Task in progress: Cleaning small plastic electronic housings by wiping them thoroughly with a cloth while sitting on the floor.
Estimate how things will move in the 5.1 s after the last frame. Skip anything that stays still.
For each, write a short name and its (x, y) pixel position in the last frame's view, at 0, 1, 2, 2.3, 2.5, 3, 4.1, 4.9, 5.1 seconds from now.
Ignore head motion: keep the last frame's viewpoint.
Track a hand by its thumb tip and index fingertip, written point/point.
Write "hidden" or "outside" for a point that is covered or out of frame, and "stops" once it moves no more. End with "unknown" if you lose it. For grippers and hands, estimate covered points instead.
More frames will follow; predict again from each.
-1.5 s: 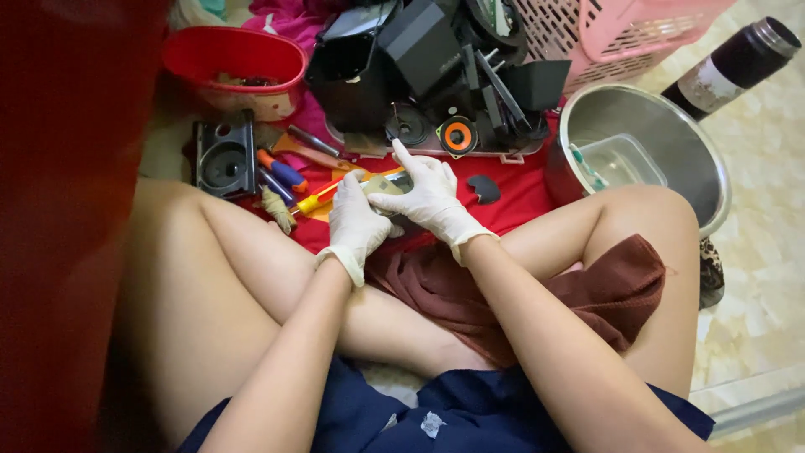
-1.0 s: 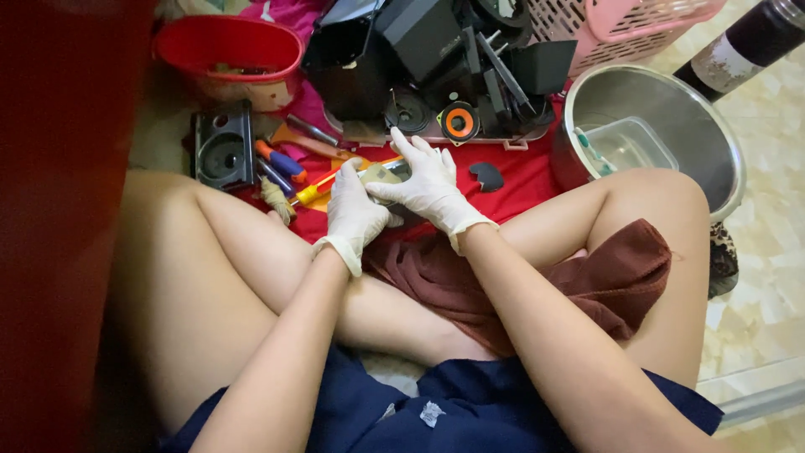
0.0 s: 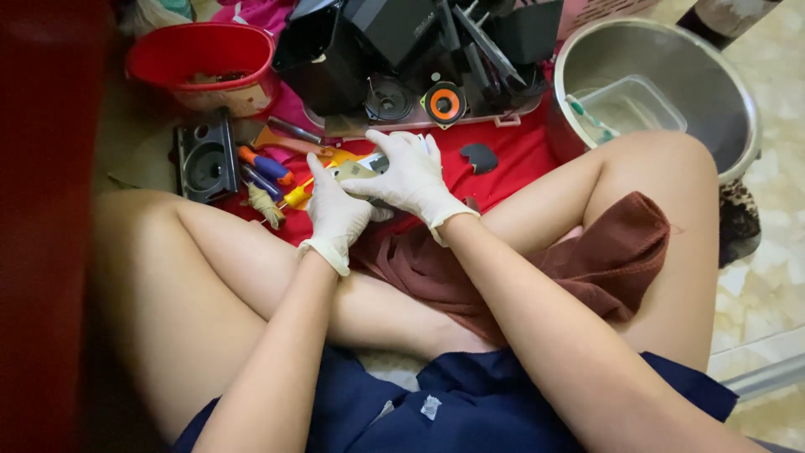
left hand: (377, 218)/(312, 156) (387, 217)/(333, 161) (391, 215)/(335, 162) (385, 220)/(330, 158) (387, 220)/(330, 158) (391, 217)/(335, 159) (389, 223)/(337, 166) (389, 221)/(340, 166) (390, 216)/(344, 165)
right hand: (343, 187)/(371, 133) (355, 182)/(375, 144) (351, 182)/(372, 147) (359, 166)/(368, 147) (363, 166)/(367, 145) (354, 179)/(370, 146) (363, 165)/(367, 154) (354, 187)/(368, 154) (351, 181)/(369, 155)

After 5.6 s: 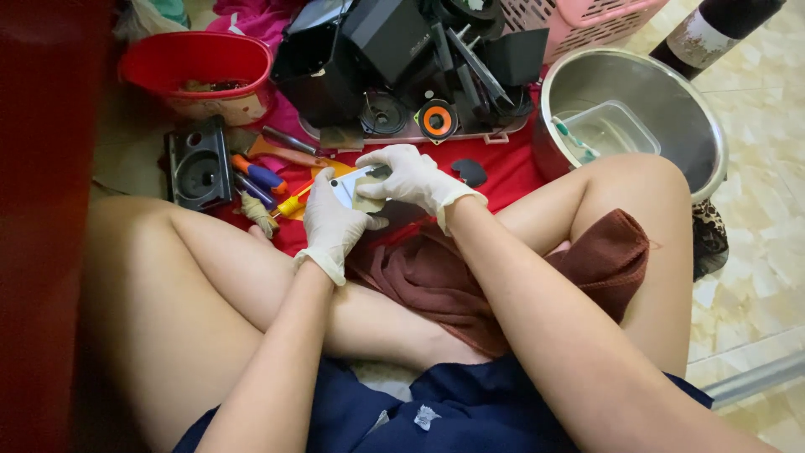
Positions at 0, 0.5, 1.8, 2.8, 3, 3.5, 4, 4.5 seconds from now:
small yellowish scrubbing pad: (369, 195) (362, 161) (389, 171) (412, 156) (411, 156) (406, 183) (404, 159) (443, 136)
left hand: (383, 226)/(333, 172) (383, 226)/(335, 168) (384, 223)/(344, 173) (382, 223)/(346, 172) (383, 222)/(345, 171) (369, 224)/(331, 173) (376, 222)/(329, 172) (426, 201)/(395, 130)
right hand: (357, 191)/(357, 165) (357, 158)/(375, 163) (378, 160)/(393, 149) (405, 143)/(409, 142) (407, 144)/(408, 143) (398, 172)/(396, 142) (401, 141)/(393, 143) (467, 118)/(451, 121)

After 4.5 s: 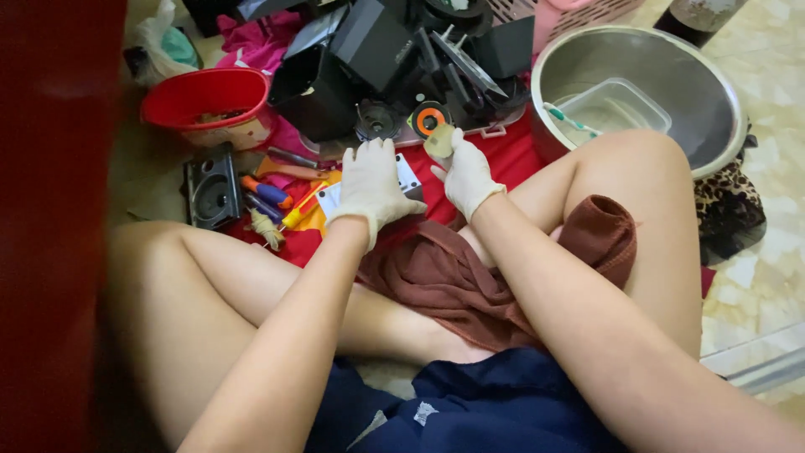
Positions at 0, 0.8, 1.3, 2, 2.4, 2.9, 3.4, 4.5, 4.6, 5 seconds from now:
small black and silver speaker housing: (372, 195) (390, 159) (399, 184) (383, 165) (386, 184) (393, 210) (387, 220) (348, 195) (346, 195) (379, 172)
small yellowish scrubbing pad: (439, 143) (385, 170) (402, 172) (384, 147) (386, 157) (410, 205) (405, 213) (373, 154) (373, 152) (404, 139)
left hand: (422, 210)/(386, 144) (409, 194)/(358, 149) (381, 247)/(361, 168) (333, 231)/(334, 149) (368, 189)/(365, 118) (358, 208)/(378, 187) (348, 222)/(364, 194) (328, 213)/(317, 190) (326, 213)/(316, 188) (353, 182)/(347, 166)
right hand: (460, 123)/(447, 128) (376, 160)/(403, 135) (396, 159)/(407, 160) (379, 130)/(391, 131) (385, 140)/(395, 144) (396, 196)/(393, 174) (392, 206)/(385, 181) (369, 142)/(372, 142) (367, 139)/(371, 141) (396, 129)/(404, 129)

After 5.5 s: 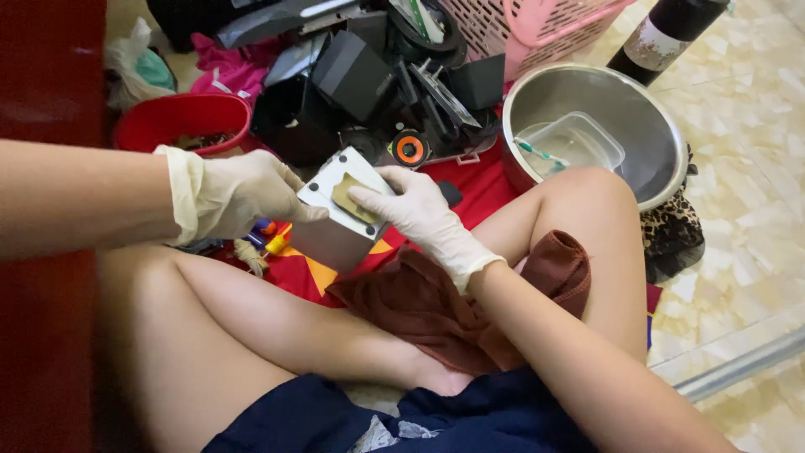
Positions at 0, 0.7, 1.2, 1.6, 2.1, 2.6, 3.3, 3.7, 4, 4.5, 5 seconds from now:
small black and silver speaker housing: (342, 210) (325, 210) (360, 193) (350, 206) (326, 224) (333, 221) (362, 206) (361, 224) (350, 231) (339, 240) (362, 229)
small yellowish scrubbing pad: (357, 199) (348, 186) (388, 170) (377, 184) (356, 193) (363, 192) (384, 188) (389, 187) (379, 202) (371, 212) (394, 192)
left hand: (325, 219)/(310, 197) (301, 216)/(285, 188) (344, 200)/(334, 178) (324, 209)/(319, 187) (293, 211)/(296, 217) (307, 222)/(291, 196) (348, 212)/(336, 190) (342, 229)/(333, 205) (333, 242)/(324, 217) (321, 257)/(308, 234) (344, 246)/(331, 227)
right hand: (346, 198)/(361, 177) (335, 184)/(350, 170) (378, 165)/(392, 165) (366, 175)/(389, 169) (347, 188)/(359, 181) (354, 188)/(365, 176) (370, 200)/(374, 171) (380, 203)/(381, 171) (372, 219)/(372, 187) (366, 230)/(363, 202) (392, 209)/(387, 192)

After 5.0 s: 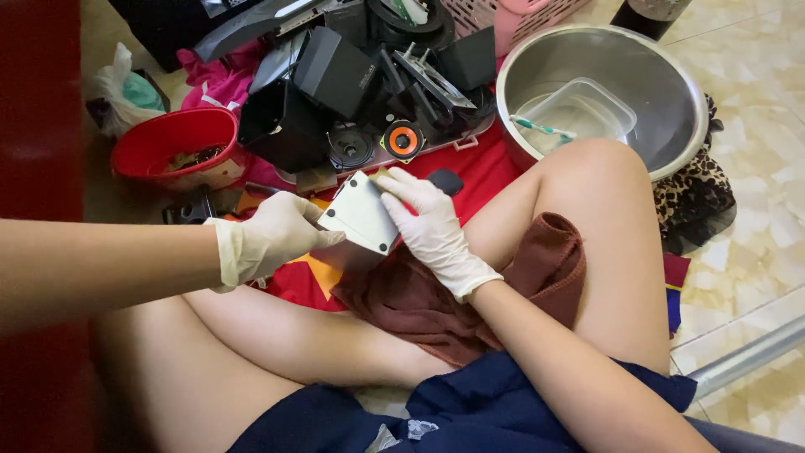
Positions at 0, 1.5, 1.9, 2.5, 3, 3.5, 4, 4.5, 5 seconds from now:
small black and silver speaker housing: (356, 221) (371, 209) (367, 212) (346, 220) (343, 215) stops
small yellowish scrubbing pad: (381, 181) (361, 204) (359, 206) (346, 214) (335, 219) (353, 211) (325, 230) (343, 219) (305, 247)
left hand: (339, 241)/(325, 223) (365, 208)/(361, 206) (329, 186)/(352, 200) (308, 195)/(336, 202) (297, 194)/(341, 205) (298, 192)/(333, 198) (290, 186)/(334, 205) (304, 188)/(343, 205) (296, 190)/(338, 202)
right hand: (381, 199)/(374, 182) (364, 228)/(353, 201) (355, 245)/(354, 203) (342, 264)/(338, 209) (337, 262)/(336, 213) (355, 242)/(354, 203) (333, 266)/(324, 227) (350, 248)/(346, 212) (316, 282)/(299, 252)

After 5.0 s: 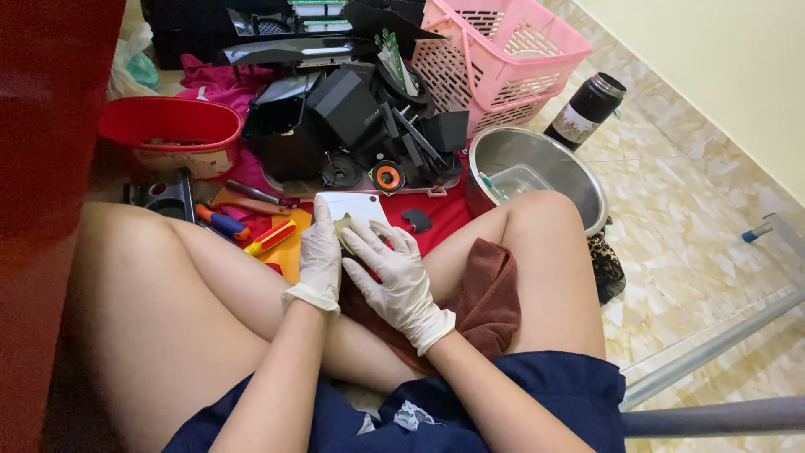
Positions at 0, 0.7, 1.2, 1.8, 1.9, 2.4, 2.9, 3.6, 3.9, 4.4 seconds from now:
small black and silver speaker housing: (351, 223) (353, 223) (354, 220) (350, 226) (352, 226) (352, 226) (360, 227) (363, 226) (369, 226) (361, 225)
small yellowish scrubbing pad: (343, 229) (370, 222) (342, 236) (351, 224) (361, 221) (359, 228) (378, 224) (373, 208) (385, 211) (363, 224)
left hand: (322, 193)/(340, 218) (328, 194)/(344, 224) (328, 193)/(348, 218) (327, 195)/(341, 210) (331, 192)/(346, 213) (329, 193)/(346, 218) (340, 195)/(350, 218) (375, 233)/(373, 206) (365, 231)/(363, 200) (334, 198)/(349, 203)
right hand: (341, 262)/(339, 230) (368, 237)/(369, 222) (339, 263)/(336, 245) (343, 265)/(350, 221) (352, 256)/(361, 216) (364, 250)/(359, 226) (369, 247)/(377, 220) (361, 255)/(369, 213) (371, 245)/(387, 205) (356, 256)/(361, 219)

